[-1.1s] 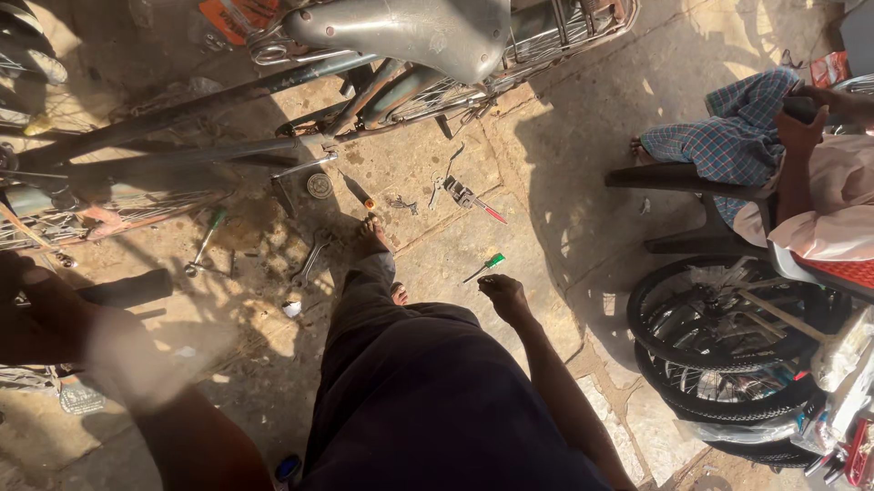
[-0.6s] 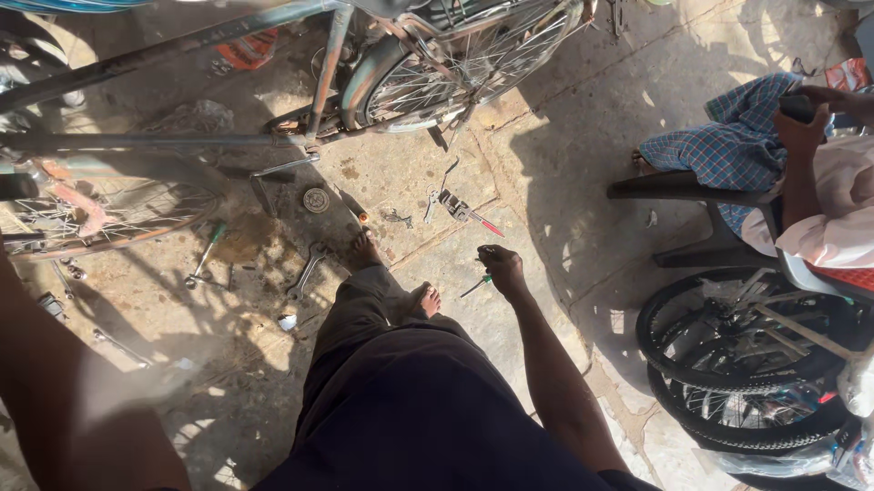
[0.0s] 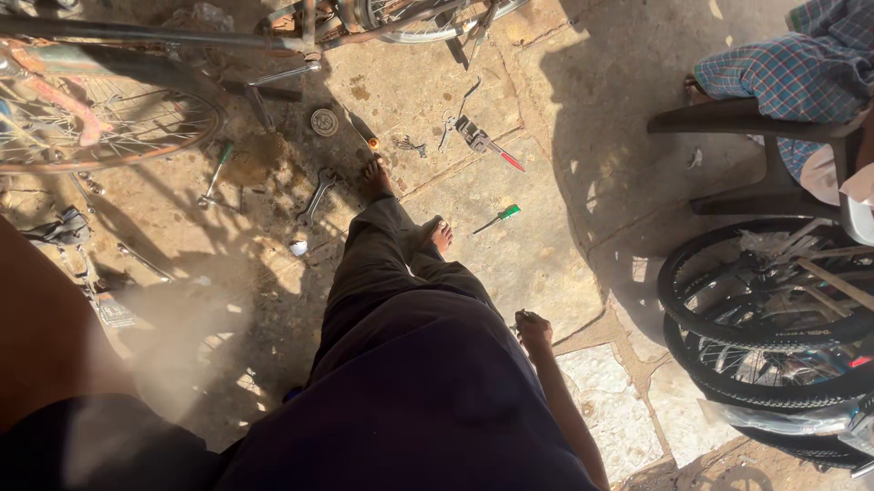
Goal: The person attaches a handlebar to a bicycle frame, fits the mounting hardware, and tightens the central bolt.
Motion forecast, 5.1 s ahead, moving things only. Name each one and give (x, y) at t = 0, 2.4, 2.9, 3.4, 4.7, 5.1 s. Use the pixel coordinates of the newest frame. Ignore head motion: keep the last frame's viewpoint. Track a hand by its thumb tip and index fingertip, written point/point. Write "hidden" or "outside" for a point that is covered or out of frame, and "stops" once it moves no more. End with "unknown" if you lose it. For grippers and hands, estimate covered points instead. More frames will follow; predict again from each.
old green bicycle with chrome handlebar: (178, 38) (324, 35) (225, 109) outside outside outside
steel open-ended wrench: (523, 318) outside outside outside outside outside
right hand: (514, 308)/(513, 308) outside outside outside outside outside

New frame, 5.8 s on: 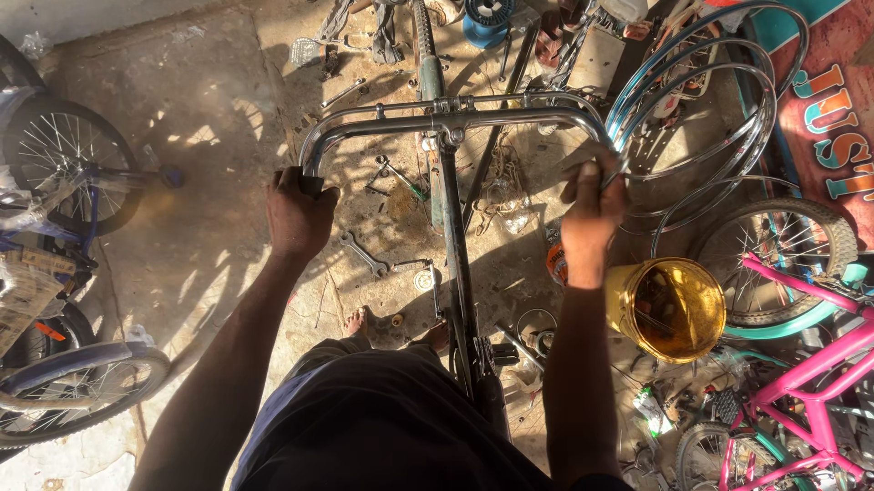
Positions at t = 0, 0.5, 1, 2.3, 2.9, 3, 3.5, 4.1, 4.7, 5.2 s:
old green bicycle with chrome handlebar: (453, 218) (455, 213) (455, 216) (439, 204) (392, 173) (391, 173) (405, 186) (408, 189) (405, 189) (393, 185)
steel open-ended wrench: (610, 175) (597, 181) (510, 158) (465, 162) (482, 90) (493, 104) (494, 165) (438, 58) (476, 169) (453, 154)
left hand: (330, 195)/(312, 191) (333, 199)/(315, 194) (317, 195)/(310, 189) (333, 188)/(312, 170) (335, 189)/(324, 175) (336, 192)/(326, 178) stops
right hand: (595, 163)/(586, 147) (574, 177)/(568, 165) (495, 157)/(491, 155) (463, 188)/(462, 152) (468, 67)/(484, 66) (490, 82)/(505, 83) (502, 170)/(508, 170) (425, 61)/(432, 40) (481, 192)/(487, 193) (447, 186)/(449, 153)

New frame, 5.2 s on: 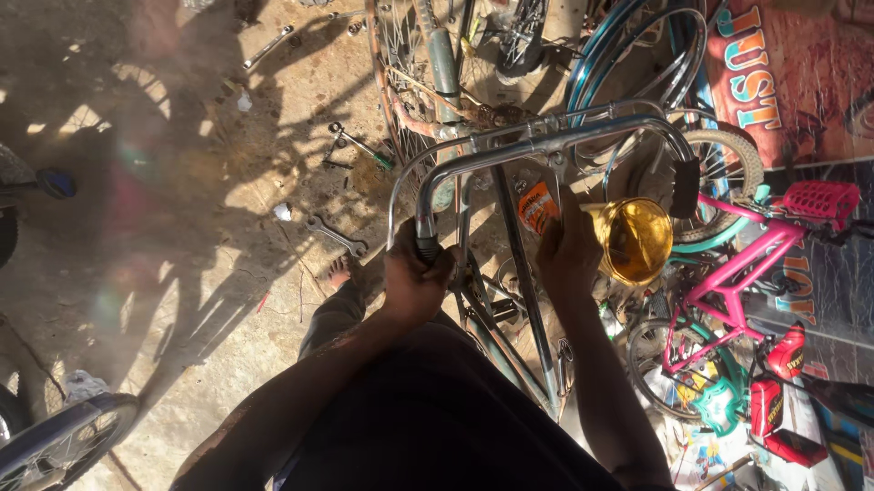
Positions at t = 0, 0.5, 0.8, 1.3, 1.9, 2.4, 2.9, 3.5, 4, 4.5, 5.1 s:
old green bicycle with chrome handlebar: (512, 232) (504, 227) (512, 224) (518, 225) (536, 221) (549, 229) (548, 211) (538, 225) stops
steel open-ended wrench: (560, 188) (502, 141) (594, 65) (553, 182) (578, 232) (807, 162) (746, 131) (690, 103) (621, 263) (646, 213) (587, 215)
left hand: (450, 251)/(434, 229) (457, 248)/(439, 219) (455, 250)/(440, 233) (450, 252)/(434, 229) (437, 245)/(418, 231) (448, 246)/(425, 234) (445, 236)/(429, 236) (418, 227)/(398, 216) (427, 235)/(410, 234) (437, 254)/(430, 260) (440, 247)/(422, 249)
right hand: (552, 219)/(561, 190) (499, 124)/(507, 123) (586, 68)/(593, 62) (546, 203)/(540, 209) (570, 247)/(555, 248) (778, 158)/(777, 139) (712, 14)/outside (701, 97)/(681, 89) (657, 262)/(647, 251) (676, 202)/(666, 187) (584, 220)/(579, 222)

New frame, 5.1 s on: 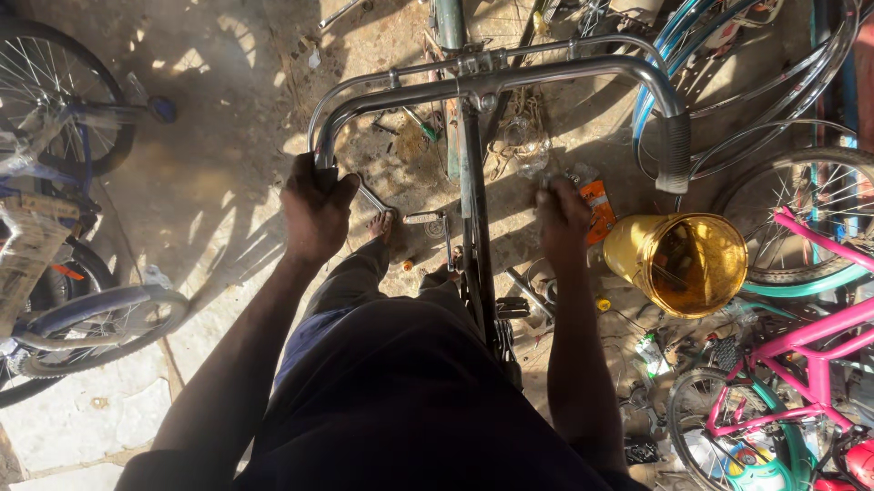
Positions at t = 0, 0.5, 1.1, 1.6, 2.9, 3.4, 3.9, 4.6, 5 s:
old green bicycle with chrome handlebar: (477, 184) (424, 174) (392, 164) (366, 163) (405, 158) (400, 120) (396, 165) (366, 161) (375, 162)
steel open-ended wrench: (549, 184) (504, 106) (537, 108) (408, 160) (504, 135) (448, 129) (519, 120) (551, 92) (543, 115)
left hand: (351, 179)/(330, 175) (360, 191)/(352, 168) (368, 204)/(362, 190) (355, 191)/(352, 173) (362, 196)/(356, 178) (358, 194)/(354, 174) (359, 195)/(350, 176) (351, 194)/(348, 173) (357, 200)/(355, 173)
right hand: (544, 190)/(538, 191) (487, 106)/(497, 98) (523, 114)/(539, 113) (392, 166)/(412, 151) (494, 161)/(491, 169) (442, 133)/(430, 134) (521, 122)/(519, 121) (543, 100)/(543, 92) (538, 116)/(542, 118)

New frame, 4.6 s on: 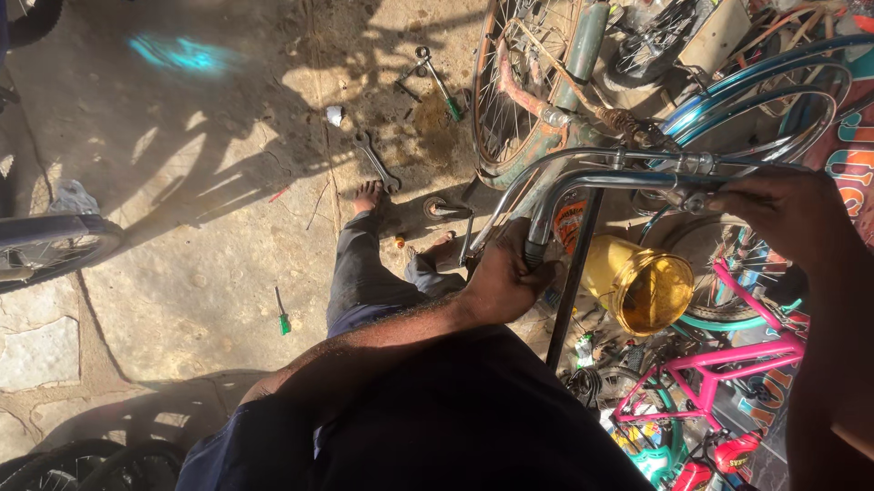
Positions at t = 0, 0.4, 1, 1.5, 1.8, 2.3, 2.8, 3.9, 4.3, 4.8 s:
old green bicycle with chrome handlebar: (584, 239) (585, 238) (618, 253) (635, 247) (631, 248) (640, 231) (639, 256) (573, 220) stops
steel open-ended wrench: (731, 200) (715, 218) (691, 220) (668, 215) (673, 210) (644, 211) (854, 294) (828, 247) stops
left hand: (557, 266)/(550, 239) (555, 269)/(550, 237) (540, 261)/(533, 233) (546, 253)/(534, 227) (535, 253)/(519, 226) (547, 253)/(534, 227) (433, 160)/(439, 162) (542, 141)/(536, 136) (557, 131)/(550, 121) (543, 164)/(542, 158)
right hand: (720, 205)/(720, 196) (712, 218)/(709, 218) (688, 218)/(682, 214) (659, 226)/(643, 222) (663, 216)/(649, 221) (640, 223)/(630, 210) (853, 282)/(865, 261) (818, 259)/(812, 244) stops

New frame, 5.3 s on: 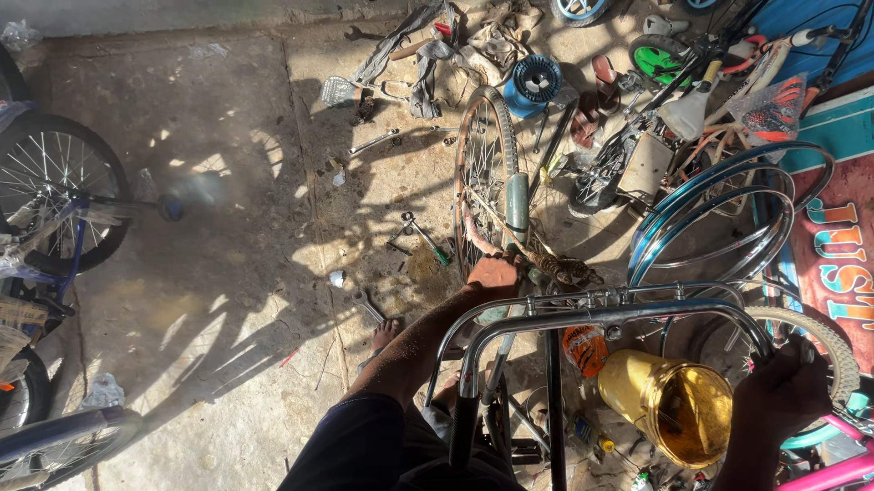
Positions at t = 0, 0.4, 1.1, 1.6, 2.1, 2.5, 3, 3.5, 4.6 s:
old green bicycle with chrome handlebar: (552, 352) (552, 349) (552, 358) (597, 391) (588, 392) (584, 378) (591, 394) (591, 396) (594, 380)
steel open-ended wrench: (806, 352) (803, 349) (865, 329) outside (736, 283) (771, 307) (827, 347) (637, 363) (561, 322)
left hand: (508, 286)/(498, 288) (540, 314)/(533, 307) (480, 276)/(483, 265) (469, 394)/(445, 363) (481, 372)/(463, 353) (471, 366)/(451, 348) (476, 371)/(454, 361) (474, 371)/(452, 359) (476, 366)/(463, 352)
right hand: (790, 361)/(778, 359) (793, 360)/(786, 349) (759, 340)/(774, 345) outside (730, 287)/(727, 272) outside (829, 337)/(831, 314) (636, 376)/(625, 358) (543, 307)/(527, 318)

